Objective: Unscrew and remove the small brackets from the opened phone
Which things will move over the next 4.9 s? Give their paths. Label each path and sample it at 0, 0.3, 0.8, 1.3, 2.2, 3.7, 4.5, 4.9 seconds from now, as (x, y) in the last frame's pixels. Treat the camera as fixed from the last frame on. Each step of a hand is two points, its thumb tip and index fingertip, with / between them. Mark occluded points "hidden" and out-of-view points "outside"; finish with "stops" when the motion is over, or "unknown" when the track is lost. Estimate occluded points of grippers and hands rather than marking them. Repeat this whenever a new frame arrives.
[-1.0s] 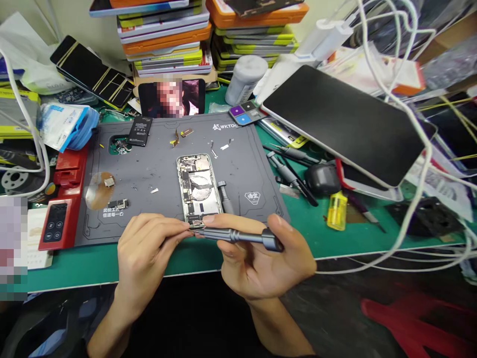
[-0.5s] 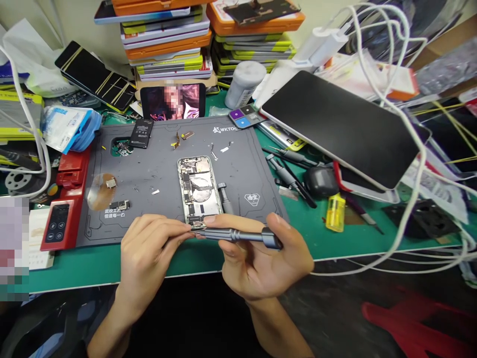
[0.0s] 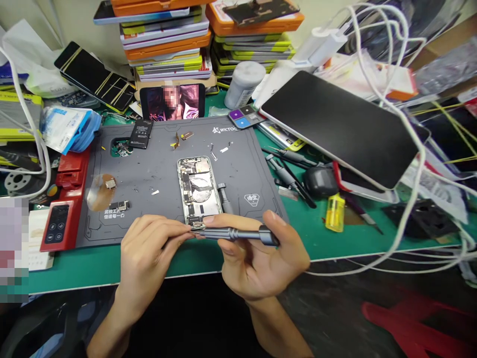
blue-gray precision screwdriver: (236, 235) (233, 235) (226, 237) (221, 237) (243, 235) (215, 213) stops
left hand: (186, 231)/(189, 232) (186, 231)/(189, 231) (186, 230)/(190, 230) (183, 230)/(187, 231) (182, 236)/(191, 235) (182, 226)/(186, 223) (183, 227)/(188, 225) (178, 225)/(183, 223)
right hand: (222, 239)/(269, 212) (219, 238)/(262, 219) (208, 239)/(246, 221) (205, 238)/(243, 227) (224, 241)/(280, 220) (206, 222)/(231, 189) (201, 223)/(226, 193) (204, 221)/(228, 193)

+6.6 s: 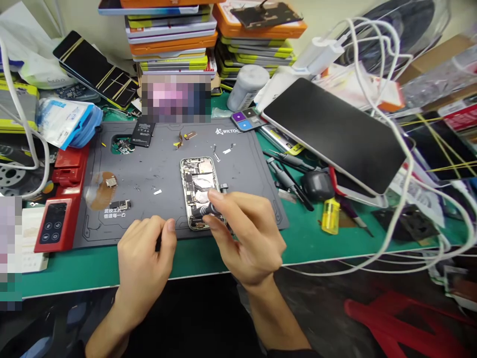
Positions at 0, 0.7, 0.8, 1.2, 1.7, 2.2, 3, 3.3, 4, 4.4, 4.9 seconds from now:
blue-gray precision screwdriver: (207, 210) (214, 209) (215, 213) (216, 216) (281, 173) (244, 195) stops
gray precision screwdriver: (224, 189) (224, 189) (224, 189) (224, 189) (224, 189) (234, 205) hidden hidden hidden hidden hidden
left hand: (168, 220)/(166, 249) (166, 220)/(167, 243) (166, 221)/(167, 238) (170, 222)/(169, 236) (169, 220)/(166, 229) (178, 224)/(174, 233) (171, 225)/(171, 233) (190, 229)/(187, 233) (191, 231)/(193, 232) stops
right hand: (212, 212)/(210, 193) (214, 215)/(209, 192) (216, 213)/(209, 192) (215, 213)/(205, 195) (262, 183)/(282, 145) (222, 198)/(233, 202) (254, 214)/(296, 183) (245, 226)/(294, 201) (238, 229)/(271, 202) (231, 231)/(262, 201) (231, 231)/(265, 201)

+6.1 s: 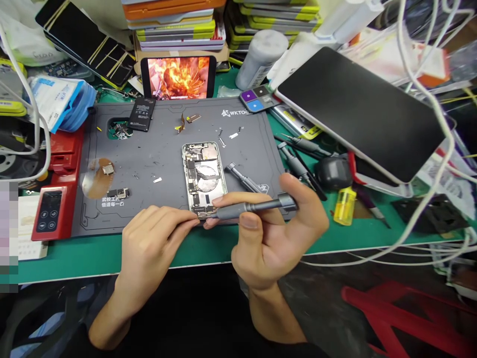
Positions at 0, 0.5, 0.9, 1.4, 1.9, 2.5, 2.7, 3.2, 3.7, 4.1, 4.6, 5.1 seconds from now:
gray precision screwdriver: (248, 208) (244, 208) (242, 208) (241, 208) (240, 207) (245, 207) (243, 206) (242, 206) (244, 211) (235, 211) (222, 207) (219, 211)
left hand: (193, 221)/(195, 220) (194, 221)/(195, 221) (194, 221)/(194, 221) (194, 221)/(194, 222) (195, 221)/(195, 222) (194, 222)/(195, 220) (194, 222)/(195, 222) (197, 223)/(197, 219) (173, 212)/(175, 220) (174, 212)/(175, 220) (178, 212)/(178, 222) (179, 213)/(180, 225)
right hand: (236, 216)/(283, 183) (236, 217)/(279, 182) (232, 216)/(280, 182) (234, 217)/(273, 180) (232, 217)/(280, 181) (237, 216)/(282, 178) (236, 214)/(278, 178) (235, 213)/(276, 176) (228, 220)/(304, 195) (221, 220)/(272, 201) (212, 216)/(247, 191) (215, 225)/(246, 201)

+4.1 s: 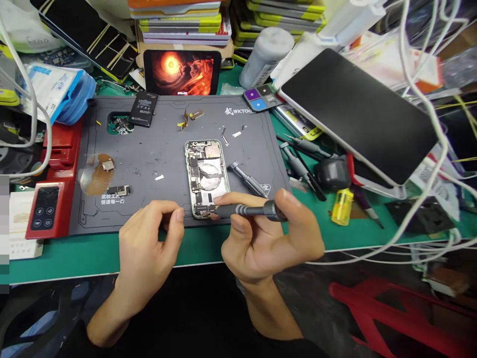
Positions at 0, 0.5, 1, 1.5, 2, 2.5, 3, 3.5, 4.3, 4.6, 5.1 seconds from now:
gray precision screwdriver: (244, 210) (231, 206) (227, 209) (221, 218) (221, 207) (253, 215) (252, 216) (257, 215) (254, 215) (254, 215) (250, 214)
small black and silver phone module: (118, 190) (118, 190) (118, 190) (118, 190) (117, 195) (168, 213) stops
left hand: (177, 211)/(178, 219) (181, 211)/(181, 221) (182, 211)/(182, 224) (188, 224)/(188, 231) (122, 200)/(123, 185) (176, 213)/(175, 216) (151, 201)/(154, 196) (137, 209)/(139, 190) (104, 197)/(110, 191) (110, 207)/(116, 199) (113, 211)/(116, 199)
right hand: (228, 220)/(288, 200) (218, 215)/(261, 190) (221, 225)/(258, 200) (226, 218)/(247, 200) (211, 210)/(241, 188) (230, 217)/(309, 208) (228, 218)/(307, 208) (235, 216)/(316, 202) (229, 216)/(307, 200) (229, 217)/(303, 199) (226, 218)/(295, 198)

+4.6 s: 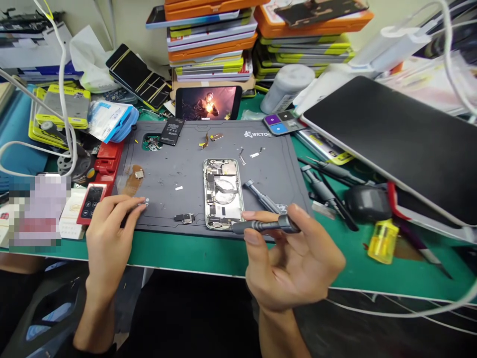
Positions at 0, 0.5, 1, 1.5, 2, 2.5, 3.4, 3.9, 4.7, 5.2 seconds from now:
gray precision screwdriver: (261, 226) (257, 225) (259, 225) (257, 223) (258, 224) (259, 224) (320, 218) (321, 219) (311, 216) (310, 216)
small black and silver phone module: (185, 218) (185, 218) (185, 218) (189, 217) (185, 217) (185, 217) (198, 218) (224, 214) (225, 220) (228, 221)
left hand: (139, 205)/(144, 200) (141, 209)/(144, 200) (128, 206)/(134, 187) (185, 216)/(189, 214) (151, 202)/(152, 200) (144, 205)/(149, 197) (200, 223)/(200, 212) (232, 224)/(231, 209) (221, 239)/(235, 224) (227, 237)/(236, 224)
right hand: (240, 227)/(298, 213) (238, 229)/(292, 211) (240, 226)/(297, 213) (241, 228)/(296, 210) (240, 229)/(300, 213) (240, 229)/(296, 210) (311, 222)/(391, 197) (313, 224)/(380, 197) (304, 220)/(355, 193) (304, 219)/(363, 193)

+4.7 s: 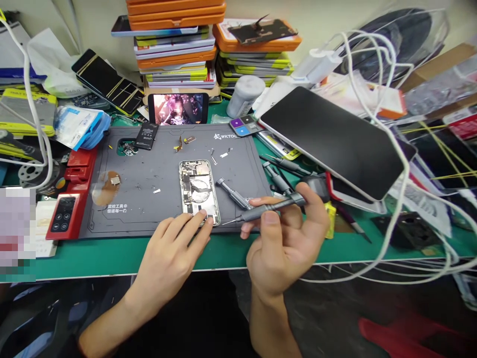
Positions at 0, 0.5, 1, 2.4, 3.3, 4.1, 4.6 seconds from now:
gray precision screwdriver: (268, 208) (268, 208) (264, 208) (244, 206) (238, 207) stops
right hand: (264, 212)/(297, 186) (263, 211)/(300, 185) (252, 212)/(303, 182) (257, 200)/(261, 178) (232, 203)/(252, 177) stops

